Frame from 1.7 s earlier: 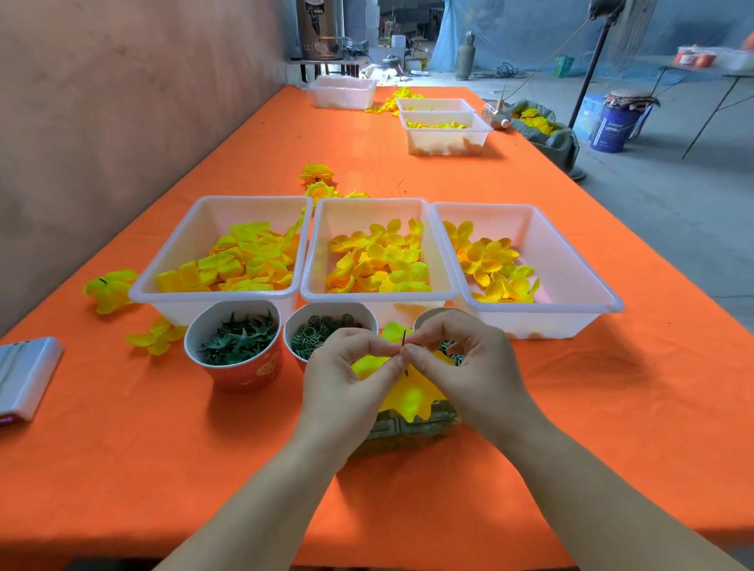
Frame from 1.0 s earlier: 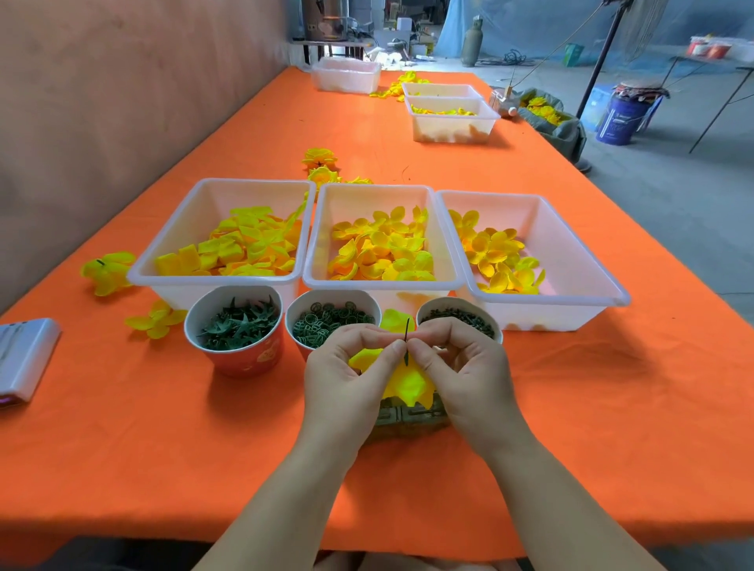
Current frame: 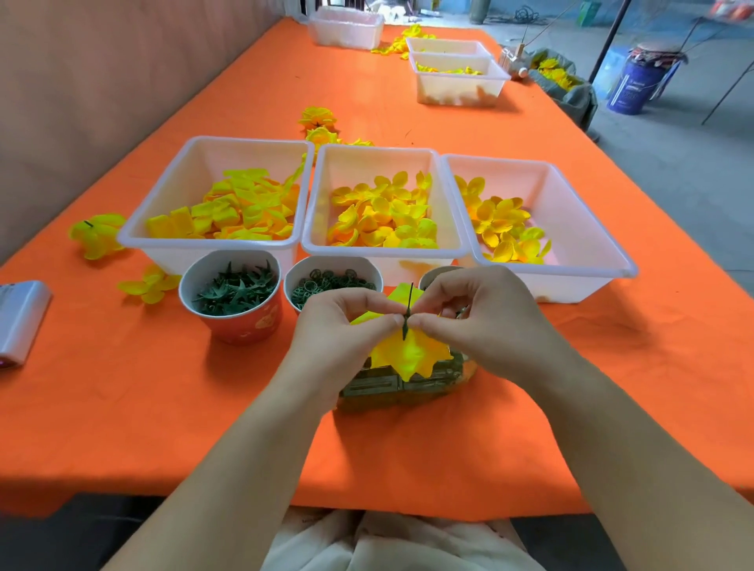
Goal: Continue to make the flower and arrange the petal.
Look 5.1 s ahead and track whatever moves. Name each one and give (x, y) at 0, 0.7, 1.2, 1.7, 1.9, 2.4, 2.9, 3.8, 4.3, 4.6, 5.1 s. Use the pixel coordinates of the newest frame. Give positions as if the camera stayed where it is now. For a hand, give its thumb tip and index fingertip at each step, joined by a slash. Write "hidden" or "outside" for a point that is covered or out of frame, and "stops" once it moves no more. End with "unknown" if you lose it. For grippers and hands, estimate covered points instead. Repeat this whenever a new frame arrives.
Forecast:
layered yellow artificial flower: (406, 337) (404, 330) (403, 330) (410, 238) (407, 182) (433, 152) (424, 166) (438, 162) (415, 196) (398, 155) (379, 153)
left hand: (406, 317)/(409, 311) (403, 318)/(398, 315) (376, 309)/(383, 305) (339, 254)/(365, 270) (349, 247)/(365, 253) (443, 217)/(430, 157) (402, 149)/(398, 158) (403, 184)/(391, 190) (420, 169)/(411, 151) (391, 162)/(370, 149) (370, 172)/(367, 162)
right hand: (411, 322)/(413, 322) (408, 316)/(415, 316) (397, 319)/(396, 317) (427, 220)/(420, 215) (438, 203)/(433, 188) (427, 157)/(388, 162) (411, 202)/(392, 173) (426, 181)/(409, 171) (402, 224)/(385, 220) (437, 144)/(413, 176) (403, 174)/(392, 162)

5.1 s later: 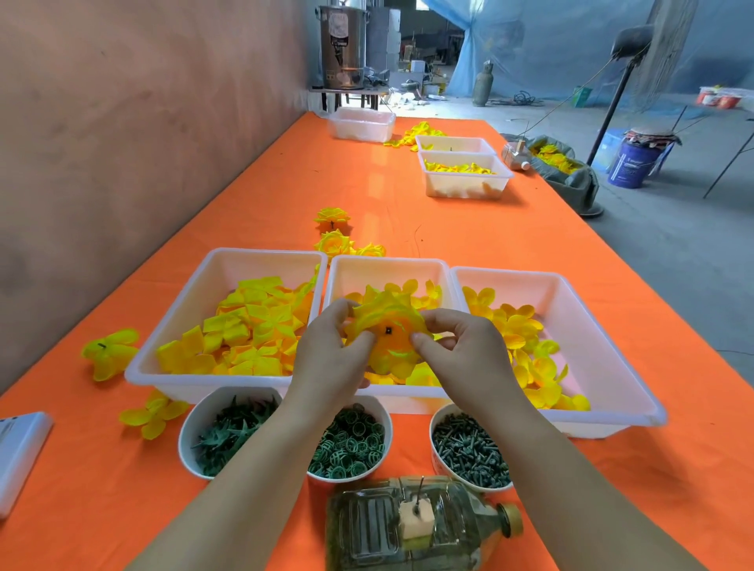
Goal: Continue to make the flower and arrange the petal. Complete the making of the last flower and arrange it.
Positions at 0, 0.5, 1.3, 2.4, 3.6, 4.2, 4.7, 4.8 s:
layered yellow artificial flower: (388, 331) (398, 347) (372, 341) (386, 265) (443, 262) stops
left hand: (379, 325)/(376, 316) (373, 342)/(377, 330) (384, 317)/(414, 332) (318, 276)/(324, 279) (347, 307)/(351, 307) (364, 355)/(363, 362) (365, 363)/(367, 372) (372, 372)/(372, 379)
right hand: (412, 331)/(401, 327) (414, 340)/(395, 330) (400, 338)/(397, 334) (401, 270)/(401, 265) (430, 340)/(421, 339) (461, 445)/(444, 429) (465, 427)/(461, 431) (474, 431)/(465, 433)

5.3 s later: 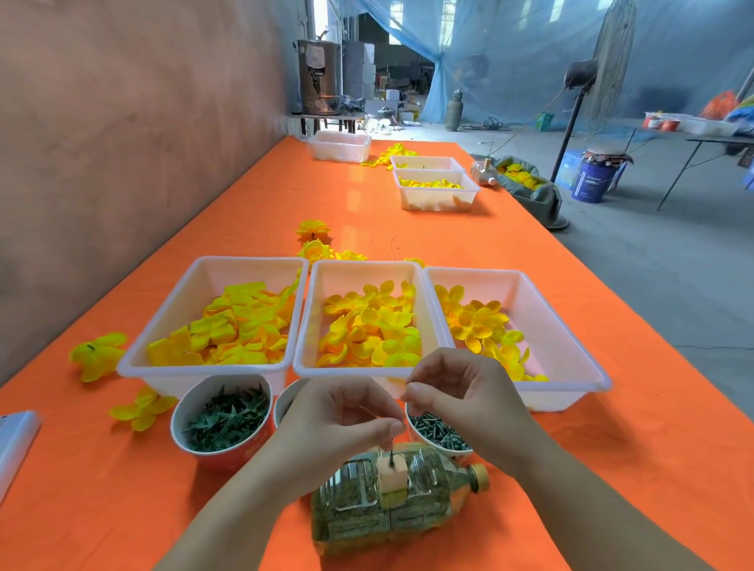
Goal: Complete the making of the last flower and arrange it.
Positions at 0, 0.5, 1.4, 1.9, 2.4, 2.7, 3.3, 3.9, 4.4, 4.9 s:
small green plastic flower-center pin: (406, 385) (393, 420) (391, 460) stops
left hand: (402, 425)/(400, 421) (400, 433)/(393, 426) (393, 452)/(394, 433) (405, 450)/(391, 447) (401, 453)/(395, 449) stops
right hand: (406, 390)/(411, 389) (394, 420)/(396, 420) (386, 453)/(401, 460) (391, 455)/(397, 458) (491, 344)/(483, 339) (481, 371)/(480, 357) (482, 365)/(494, 357) (512, 365)/(510, 362) (503, 351)/(512, 351) (501, 342)/(491, 327)

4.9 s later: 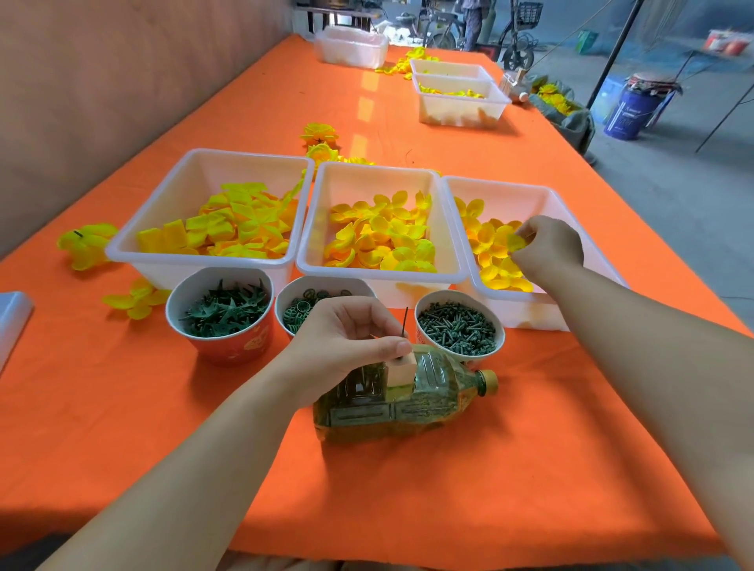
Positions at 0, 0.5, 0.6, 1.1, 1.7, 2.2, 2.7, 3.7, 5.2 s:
yellow four-lobed petal piece: (516, 241) (509, 236) (502, 241) (497, 247) (507, 202) (405, 285) (403, 297) (407, 309) (396, 324)
right hand: (523, 256)/(513, 240) (515, 245)/(503, 234) (505, 252)/(495, 237) (495, 250)/(494, 238) (504, 207)/(515, 197) (413, 297)/(407, 281) (407, 293)/(405, 291) (424, 309)/(418, 295) (418, 309)/(407, 303)

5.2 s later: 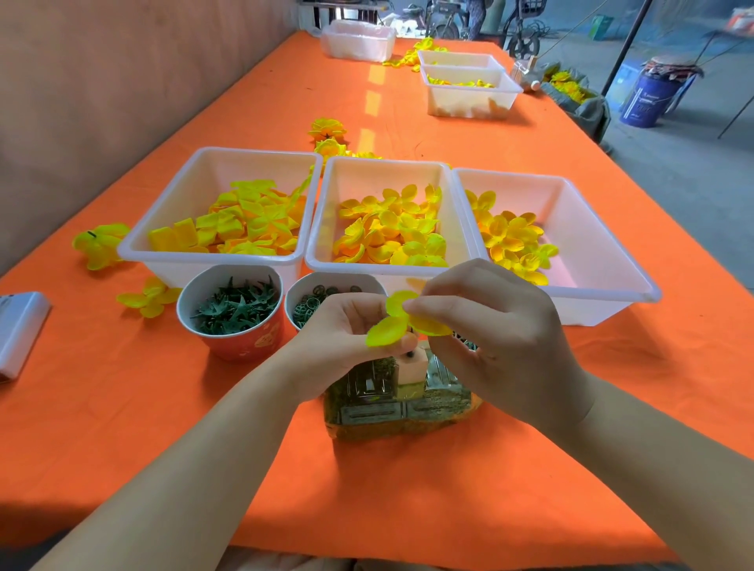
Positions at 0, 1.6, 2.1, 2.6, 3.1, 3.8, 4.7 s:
yellow four-lobed petal piece: (406, 319) (418, 344) (413, 350) (413, 343) (414, 339) (418, 321) (417, 270)
small green plastic flower-center pin: (410, 354) hidden hidden hidden hidden (416, 321) (417, 272)
left hand: (414, 344)/(423, 331) (422, 336)/(419, 332) (415, 350)/(416, 344) (410, 347)/(413, 291) (410, 352)/(412, 292) (407, 381)/(416, 286) (377, 278)/(387, 244)

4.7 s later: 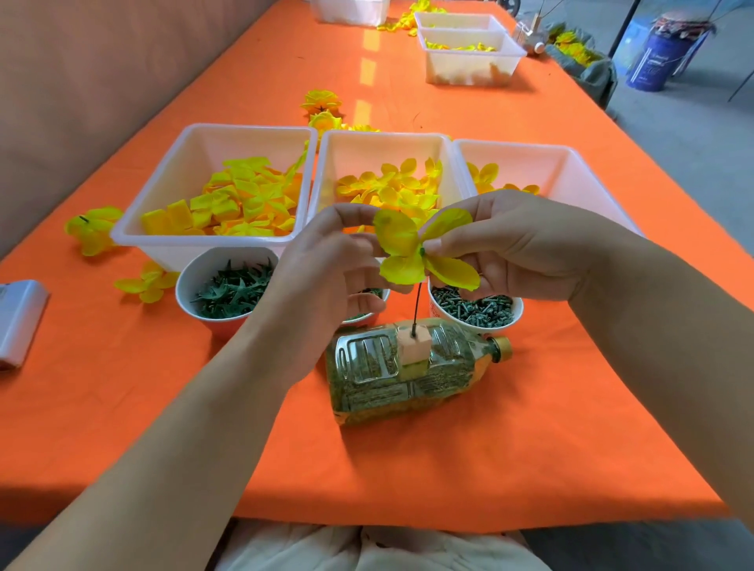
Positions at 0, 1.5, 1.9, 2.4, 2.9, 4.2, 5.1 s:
yellow four-lobed petal piece: (421, 250) (415, 242) (440, 219) (437, 238) (443, 245) (436, 240) (439, 238)
small green plastic flower-center pin: (421, 251) hidden hidden (423, 266) (420, 264) (421, 262) (424, 270)
left hand: (379, 258)/(389, 223) (425, 241)/(402, 227) (413, 270)/(396, 240) (435, 283)/(430, 257) (431, 281)/(429, 261) (439, 273)/(420, 262) (442, 282)/(428, 268)
right hand: (429, 255)/(415, 253) (419, 250)/(406, 246) (444, 230)/(440, 225) (427, 247)/(430, 241) (427, 251)/(425, 246) (429, 250)/(433, 246) (430, 246)/(432, 240)

